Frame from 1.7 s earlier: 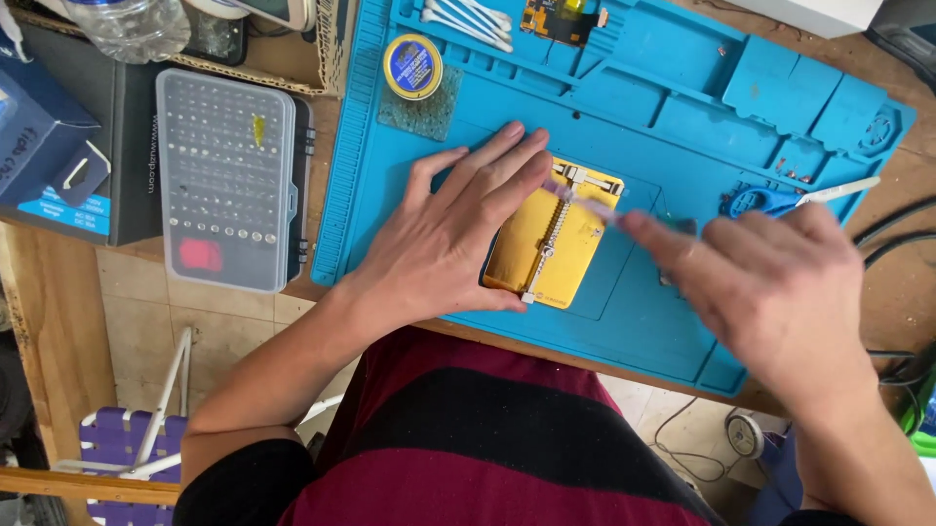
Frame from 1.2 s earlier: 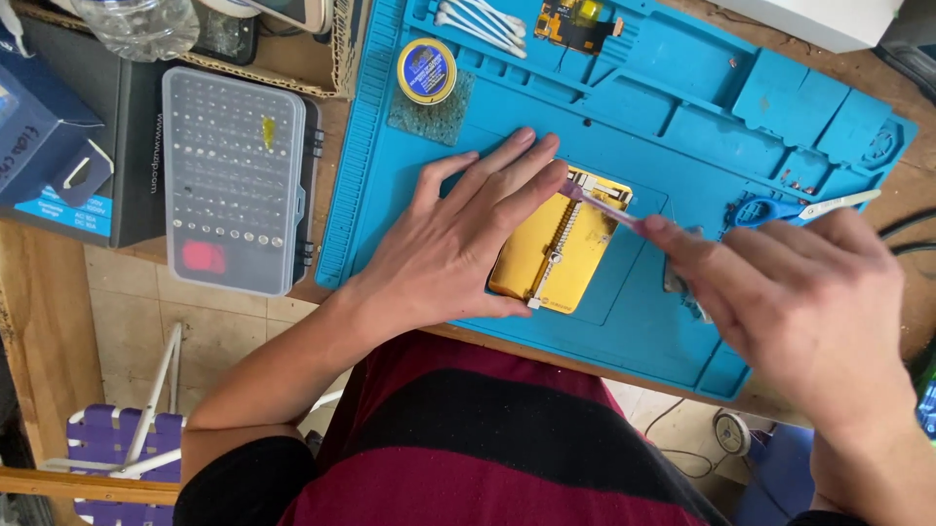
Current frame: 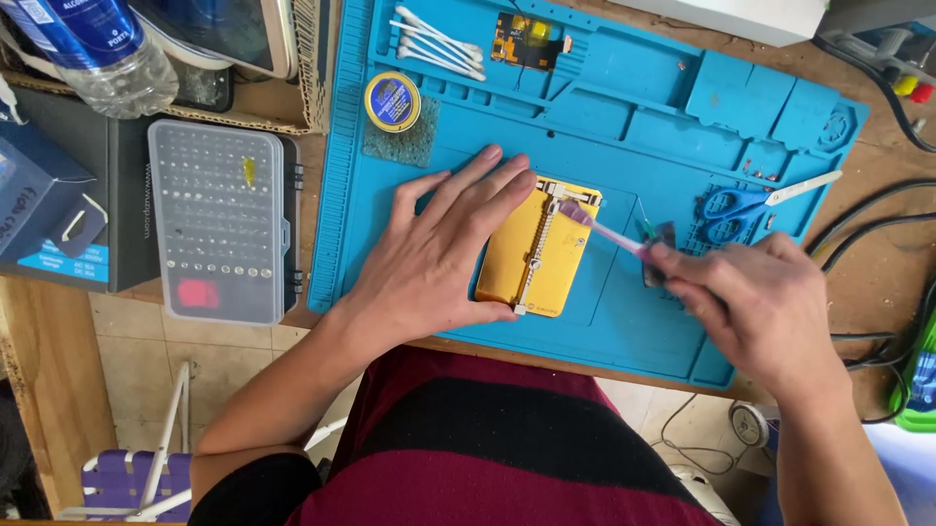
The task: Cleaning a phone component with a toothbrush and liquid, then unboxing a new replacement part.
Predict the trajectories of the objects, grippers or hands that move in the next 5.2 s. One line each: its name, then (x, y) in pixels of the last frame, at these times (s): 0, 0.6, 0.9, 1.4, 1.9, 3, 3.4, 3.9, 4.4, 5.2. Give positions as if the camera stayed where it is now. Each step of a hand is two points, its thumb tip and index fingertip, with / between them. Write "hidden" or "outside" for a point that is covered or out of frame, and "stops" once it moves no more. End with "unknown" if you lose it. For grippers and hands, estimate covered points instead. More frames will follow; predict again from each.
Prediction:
pink and white toothbrush: (632, 247) (655, 239) (649, 261) (641, 245) (621, 265) (656, 250) (582, 238) (572, 233) (563, 261) (590, 262)
left hand: (517, 324)/(522, 183) (520, 327)/(530, 180) (520, 326)/(530, 180) (519, 324)/(520, 177) (518, 325)/(518, 179) (516, 324)/(516, 181) (517, 327)/(515, 179) (514, 330)/(514, 180) (518, 328)/(519, 183) (505, 322)/(466, 158)
right hand: (674, 285)/(656, 256) (701, 272)/(685, 244) (699, 295)/(677, 268) (689, 271)/(672, 249) (661, 296)/(644, 274) (704, 286)/(690, 261) (614, 266)/(584, 236) (605, 251)/(587, 240) (601, 287)/(574, 262) (641, 294)/(616, 266)

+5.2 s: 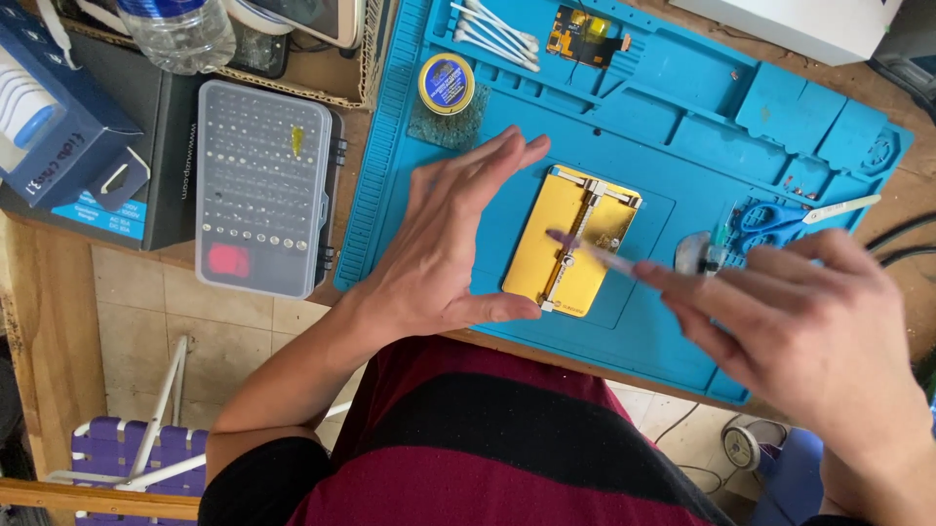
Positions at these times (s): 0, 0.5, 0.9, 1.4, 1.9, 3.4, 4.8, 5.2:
pink and white toothbrush: (622, 264) (588, 295) (591, 248) (594, 288) (635, 319) (692, 263) (630, 240) (647, 351)
gold circuit board holder: (572, 243) (573, 243) (573, 242) (575, 237) (578, 239) (570, 242) (597, 248) (596, 245)
left hand: (539, 316)/(516, 147) (464, 323)/(505, 264) (502, 281)/(512, 242) (500, 299)/(510, 253) (535, 257)/(535, 232) (533, 322)/(573, 190) (600, 314)/(582, 180) (595, 317)/(577, 183)
right hand: (672, 300)/(649, 270) (640, 330)/(605, 291) (630, 281)/(612, 257) (634, 319)/(615, 291) (673, 351)/(654, 322) (726, 294)/(723, 256) (645, 303)/(639, 255) (684, 426)/(650, 356)

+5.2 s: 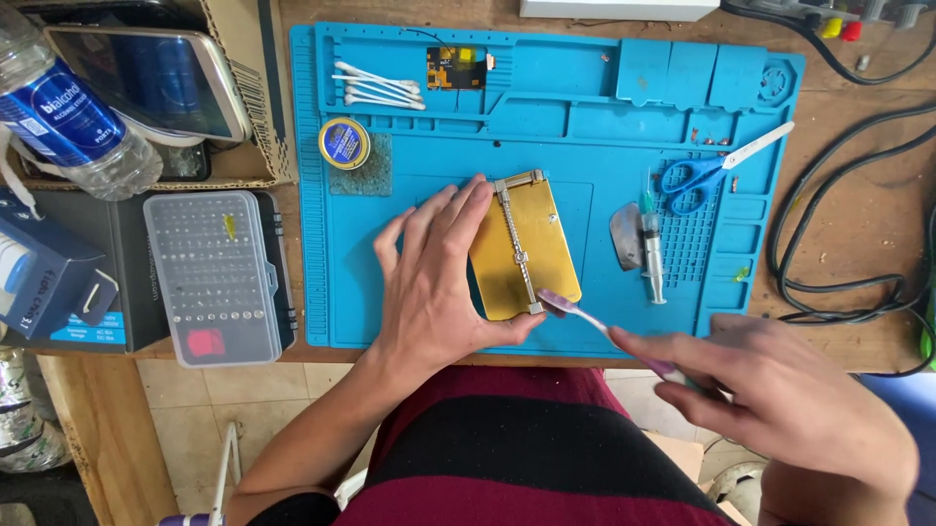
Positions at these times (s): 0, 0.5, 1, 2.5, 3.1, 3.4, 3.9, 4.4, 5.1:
pink and white toothbrush: (611, 333) (609, 244) (595, 226) (598, 290) (559, 243) (561, 243) (637, 317) (639, 327) (657, 315)
left hand: (549, 313)/(482, 197) (544, 315)/(480, 193) (542, 314)/(447, 196) (576, 314)/(502, 243) (576, 317)/(472, 236) (574, 314)/(471, 232) (568, 319)/(475, 228) (557, 322)/(454, 213) (544, 317)/(449, 191)
right hand: (664, 398)/(614, 337) (645, 296)/(621, 254) (630, 275)/(604, 225) (659, 344)/(606, 290) (591, 293)/(580, 247) (601, 286)/(581, 250) (700, 373)/(641, 324) (684, 373)/(646, 336) (715, 367)/(661, 306)

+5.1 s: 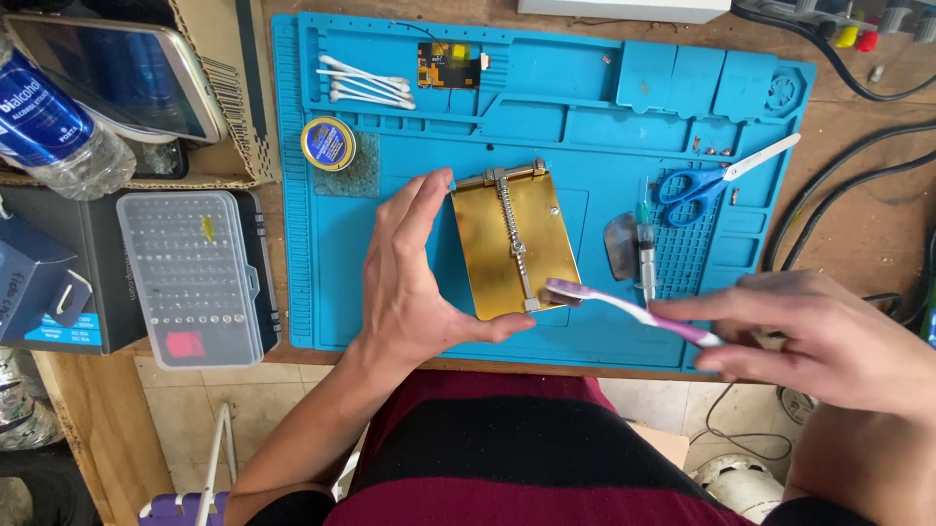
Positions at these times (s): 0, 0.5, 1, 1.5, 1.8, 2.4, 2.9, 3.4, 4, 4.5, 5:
pink and white toothbrush: (651, 319) (643, 201) (638, 173) (672, 175) (659, 194) (665, 217) (664, 232) (623, 230) (667, 216) (685, 239) (638, 257)
gold circuit board holder: (515, 243) (517, 241) (513, 227) (521, 230) (543, 244) (542, 261) (542, 277) (543, 282) (536, 276) (512, 301) (503, 315)
left hand: (534, 318)/(436, 186) (534, 317)/(435, 182) (529, 301)/(439, 190) (475, 250)/(444, 172) (496, 258)/(461, 145) (487, 280)/(448, 174) (498, 284)/(463, 200) (498, 281)/(469, 210) (492, 279)/(471, 204) (504, 268)/(503, 197) (484, 261)/(500, 245)
right hand: (707, 375)/(655, 309) (679, 220)/(668, 192) (676, 178)/(676, 152) (718, 205)/(722, 171) (698, 219)/(697, 197) (713, 231)/(697, 215) (719, 242)/(707, 216) (671, 237)/(672, 205) (720, 225)/(712, 202) (725, 272)/(722, 253) (685, 299)/(688, 265)

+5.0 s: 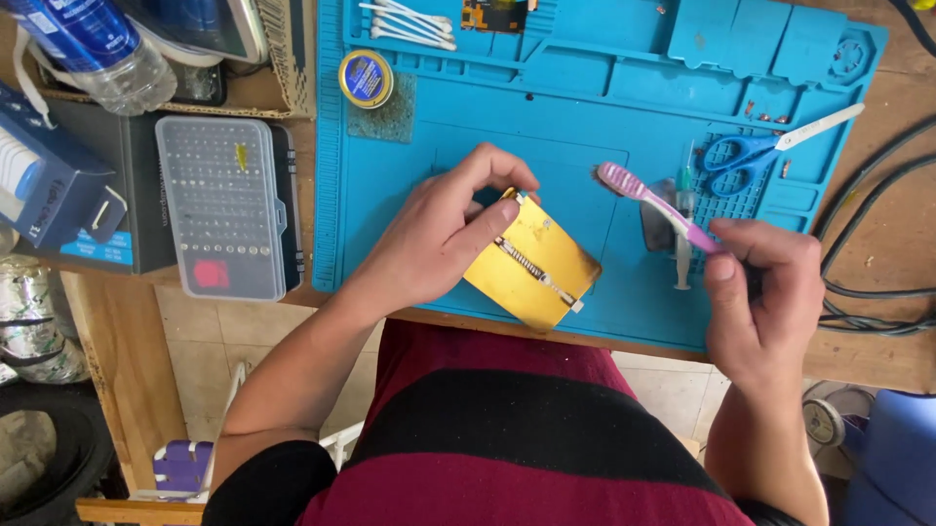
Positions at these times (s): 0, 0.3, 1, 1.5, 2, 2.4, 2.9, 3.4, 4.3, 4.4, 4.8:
pink and white toothbrush: (676, 219) (570, 250) (620, 228) (745, 207) (651, 232) (655, 226) (612, 224) (605, 230) (675, 224) (753, 168) (728, 137)
gold circuit board holder: (529, 262) (531, 225) (521, 168) (517, 175) (529, 216) (526, 206) (542, 213) (534, 209) (528, 205) (524, 200) (521, 244)
left hand: (515, 202)/(532, 189) (473, 166)/(494, 144) (434, 148)/(447, 127) (433, 161)/(444, 137) (470, 190)/(473, 161) (455, 177)/(456, 152) (468, 179)/(471, 153) (459, 176)/(454, 147) (459, 171)/(450, 145) (458, 173)/(451, 145) (475, 183)/(478, 149)
right hand: (723, 263)/(729, 230) (628, 275)/(606, 252) (666, 261)/(662, 250) (767, 270)/(793, 241) (703, 256)/(680, 226) (711, 250)/(699, 224) (664, 243)/(654, 227) (658, 252)/(653, 238) (734, 239)/(736, 222) (788, 205)/(797, 185) (660, 278)/(687, 198)

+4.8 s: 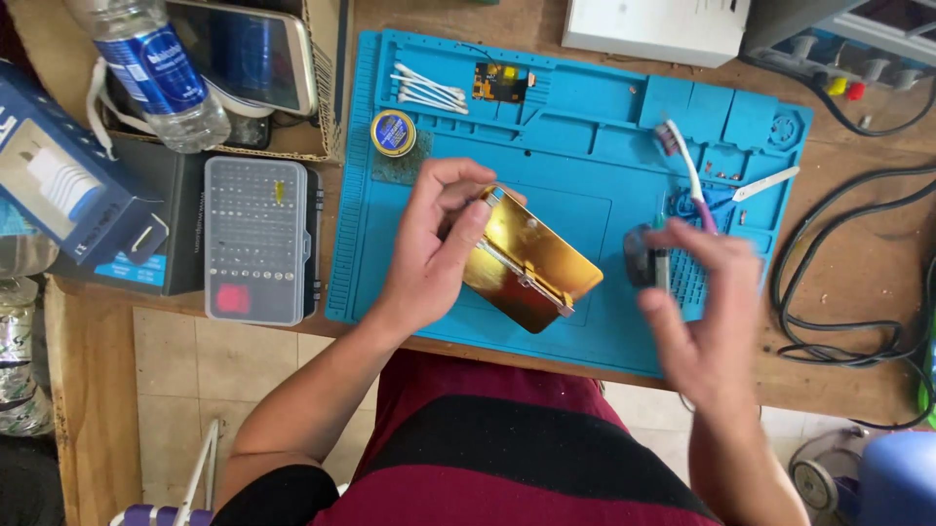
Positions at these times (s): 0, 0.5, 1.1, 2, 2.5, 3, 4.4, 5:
gold circuit board holder: (526, 260) (565, 261) (526, 293) hidden hidden (537, 269) (506, 254) (506, 254)
blue and white Sunshine box: hidden hidden hidden outside outside outside (450, 391) (371, 331)
small piece of yellow tape: hidden hidden hidden hidden hidden outside (489, 418) (522, 118)
left hand: (489, 207)/(491, 182) (545, 323)/(531, 258) (467, 301)/(466, 313) outside unknown
right hand: (645, 293)/(663, 228) (613, 265)/(595, 231) (575, 277)/(613, 230) unknown

